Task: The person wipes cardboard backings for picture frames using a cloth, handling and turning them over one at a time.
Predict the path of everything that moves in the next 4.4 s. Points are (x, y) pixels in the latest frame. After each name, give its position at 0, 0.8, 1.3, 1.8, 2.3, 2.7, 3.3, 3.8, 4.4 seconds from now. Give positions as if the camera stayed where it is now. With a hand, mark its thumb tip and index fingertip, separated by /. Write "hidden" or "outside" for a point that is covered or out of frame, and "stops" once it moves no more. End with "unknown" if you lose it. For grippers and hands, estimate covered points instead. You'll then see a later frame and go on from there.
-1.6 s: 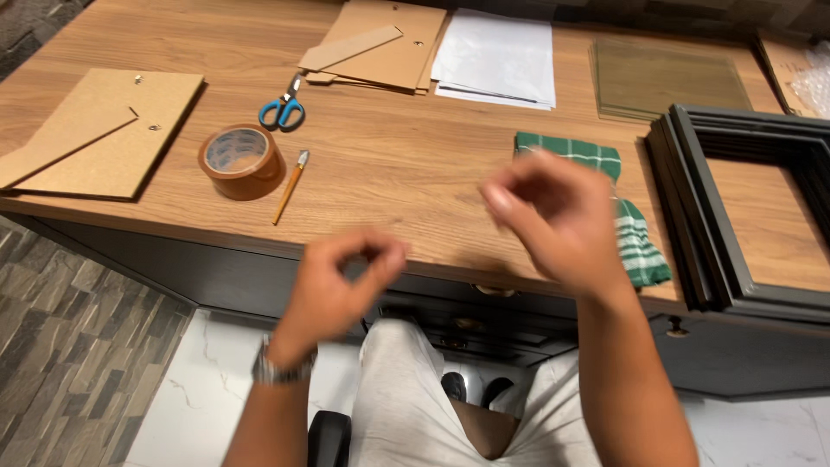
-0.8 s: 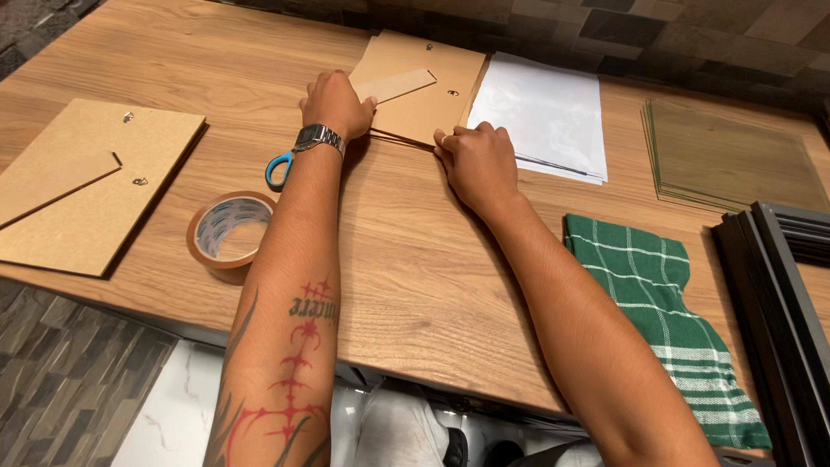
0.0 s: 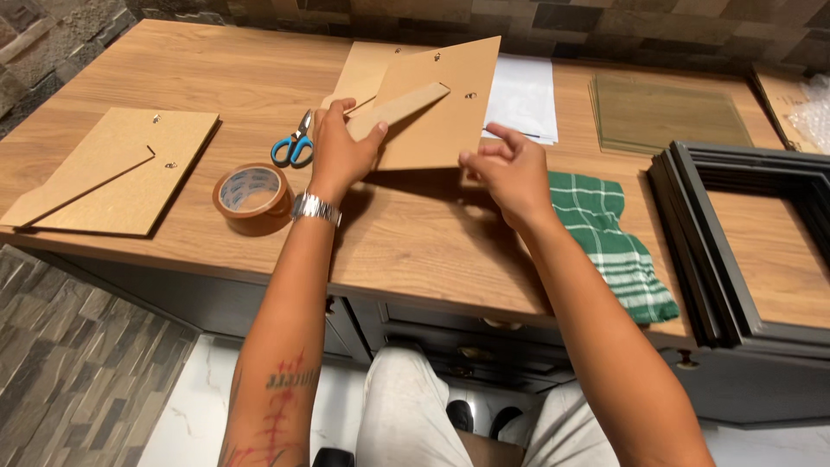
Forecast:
cardboard frame backing with stand: (428, 109) (464, 243) (465, 256) (471, 250) (480, 244) (463, 243) (458, 238) (454, 237) (465, 233)
green checked cloth: (602, 241) (602, 241) (566, 249) (515, 291) (491, 282) (536, 290) (451, 255) (490, 275) (507, 276)
left hand: (384, 128)/(353, 104) (422, 280)/(395, 251) (407, 316)/(401, 258) (427, 272)/(421, 234) (400, 264)/(402, 230) (407, 272)/(408, 237) (409, 267)/(405, 235) (410, 267)/(408, 233) (417, 267)/(410, 236)
right hand: (459, 159)/(490, 131) (550, 253)/(560, 219) (560, 262)/(574, 246) (513, 334)/(502, 309) (449, 310)/(433, 275) (502, 313)/(476, 273) (396, 281)/(428, 294) (440, 299)/(435, 272) (453, 303)/(442, 274)

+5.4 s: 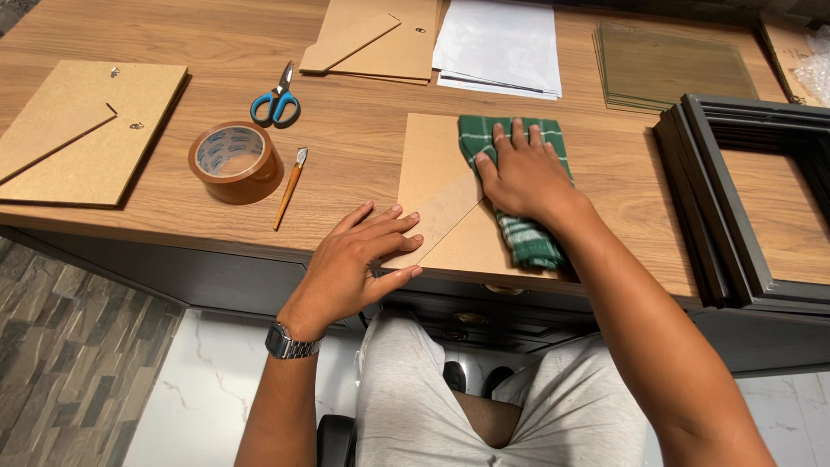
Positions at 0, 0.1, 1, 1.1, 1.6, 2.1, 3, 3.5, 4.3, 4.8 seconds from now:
cardboard frame backing with stand: (475, 189) (472, 187) (469, 189) (470, 187) (475, 187) (476, 192) (464, 105) (482, 141) (481, 185) (488, 190)
green checked cloth: (519, 184) (515, 179) (469, 172) (465, 192) (486, 225) (564, 180) (601, 224) (557, 276) (620, 265) (661, 241)
left hand: (417, 273)/(413, 253) (416, 273)/(413, 254) (411, 267)/(408, 246) (412, 267)/(410, 247) (413, 264)/(401, 254) (413, 262)/(402, 255) (400, 196)/(423, 163) (450, 210)/(405, 180) (409, 205)/(401, 180) (458, 269)/(425, 189)
right hand: (476, 162)/(495, 132) (467, 156)/(485, 127) (424, 175)/(406, 147) (422, 206)/(396, 175) (428, 238)/(416, 199) (528, 160)/(527, 134) (640, 186)/(624, 170) (561, 199)/(548, 189) (615, 213)/(618, 230) (695, 193)/(702, 228)

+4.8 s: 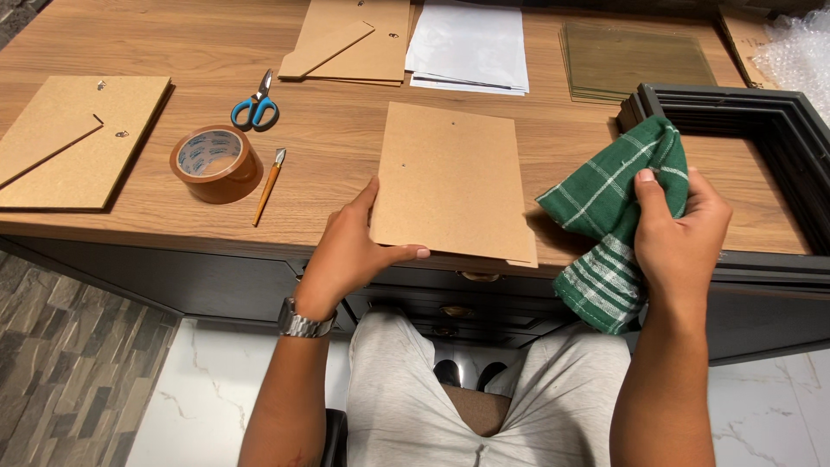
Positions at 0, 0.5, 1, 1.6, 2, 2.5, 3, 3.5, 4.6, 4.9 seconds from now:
green checked cloth: (617, 221) (583, 171) (502, 197) (494, 208) (455, 158) (445, 201) (442, 188) (436, 168) (540, 193) (546, 187)
left hand: (427, 255)/(395, 181) (427, 250)/(392, 210) (411, 253)/(404, 238) (417, 256)/(404, 238) (418, 256)/(405, 238) (415, 256)/(403, 238) (414, 257)/(384, 235) (415, 256)/(389, 237) (427, 254)/(398, 249) (495, 274)/(479, 204)
right hand: (645, 173)/(652, 205) (582, 152)/(589, 149) (458, 207)/(452, 172) (440, 200)/(443, 162) (406, 144)/(416, 114) (398, 203)/(390, 167) (387, 188)/(397, 149) (387, 152)/(409, 121) (504, 178)/(502, 147) (540, 149)/(531, 141)

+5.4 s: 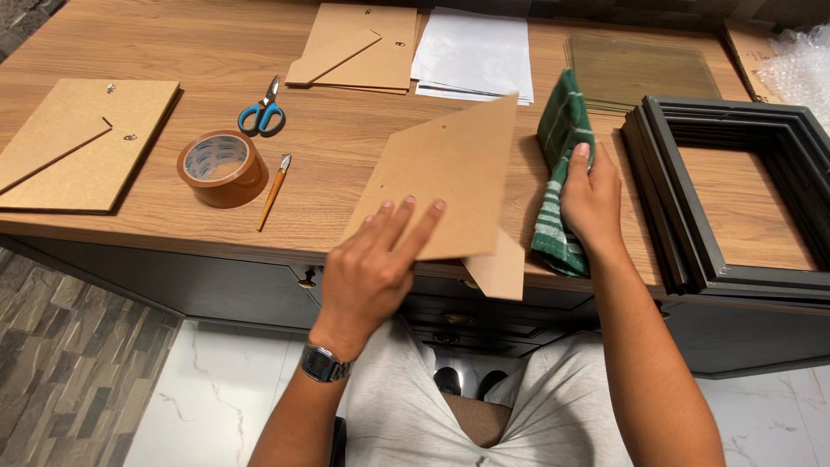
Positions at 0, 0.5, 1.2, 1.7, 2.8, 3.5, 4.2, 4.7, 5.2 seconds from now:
cardboard frame backing with stand: (436, 184) (384, 137) (411, 136) (112, 122) (70, 138) stops
cardboard frame backing with stand: (359, 47) (359, 47) (359, 47) (359, 47) (359, 47) (359, 47) (355, 49) (362, 40) (390, 71)
green checked cloth: (563, 171) (544, 201) stops
left hand: (405, 248)/(442, 206) (315, 205)/(333, 204) (377, 223)/(354, 189) (121, 225)/(68, 212) (49, 192)/outside (208, 68)/(208, 69) (328, 73)/(294, 67) (340, 70)/(297, 66) (341, 133)/(321, 103)
right hand: (586, 147)/(569, 162) (495, 195)/(516, 161) (486, 159)/(483, 148) (202, 189)/(207, 142) (133, 165)/(147, 166) (307, 100)/(303, 89) (397, 103)/(408, 87) (416, 62)/(421, 63) (465, 148)/(467, 134)

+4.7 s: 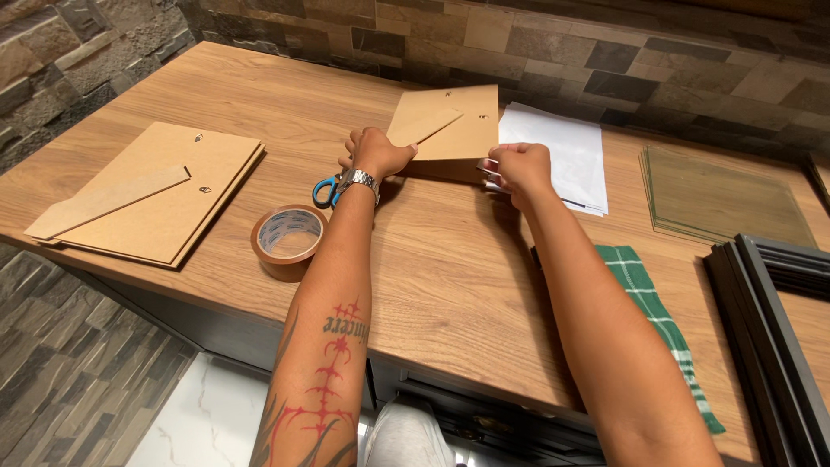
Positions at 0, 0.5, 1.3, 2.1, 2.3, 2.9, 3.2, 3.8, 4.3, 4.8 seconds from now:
cardboard frame backing with stand: (444, 126) (478, 169) (488, 281) (530, 303) (529, 311) (538, 315) stops
green checked cloth: (638, 318) (638, 318) (624, 321) (678, 315) (695, 324) (567, 381) (550, 377) (544, 342) (532, 332) (584, 377)
left hand: (417, 150)/(376, 139) (417, 218)/(400, 184) (417, 319)/(402, 278) (467, 378)/(452, 304) (461, 365)/(451, 305) (498, 332)/(481, 282) (502, 326)/(473, 286) (496, 322)/(469, 295) (496, 326)/(468, 300) (499, 329)/(472, 302)
right hand: (492, 152)/(495, 152) (543, 255)/(545, 239) (622, 276)/(638, 273) (707, 292)/(701, 290) (722, 296)/(716, 301) (528, 408)/(507, 375) (506, 397)/(490, 359) (464, 348)/(470, 329) (435, 329)/(439, 302) (500, 371)/(488, 337)

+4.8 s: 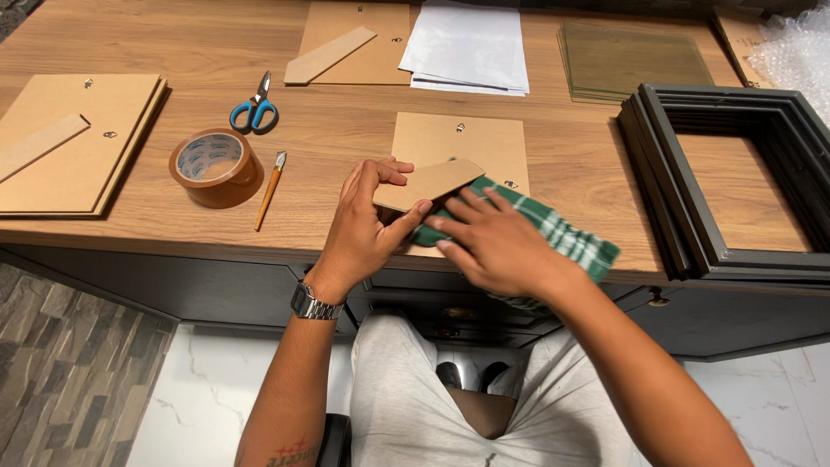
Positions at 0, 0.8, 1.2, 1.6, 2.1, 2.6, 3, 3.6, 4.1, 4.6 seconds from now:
green checked cloth: (512, 236) (513, 234) (470, 248) (531, 232) (542, 232) (521, 175) (519, 183) (462, 168) (471, 194) (468, 220)
left hand: (428, 205)/(400, 186) (418, 205)/(388, 190) (421, 206)/(390, 190) (424, 212)/(393, 195) (414, 248)/(417, 221) (412, 251)/(416, 227) (415, 256)/(417, 227) (414, 257)/(416, 232) (421, 256)/(407, 237) (418, 254)/(396, 248)
right hand: (438, 247)/(427, 224) (444, 251)/(431, 219) (383, 263)/(391, 249) (468, 243)/(458, 207) (499, 186)/(506, 163) (475, 147)/(484, 122) (471, 156)/(476, 127) (409, 155)/(403, 134) (415, 198)/(399, 175) (405, 241)/(399, 227)

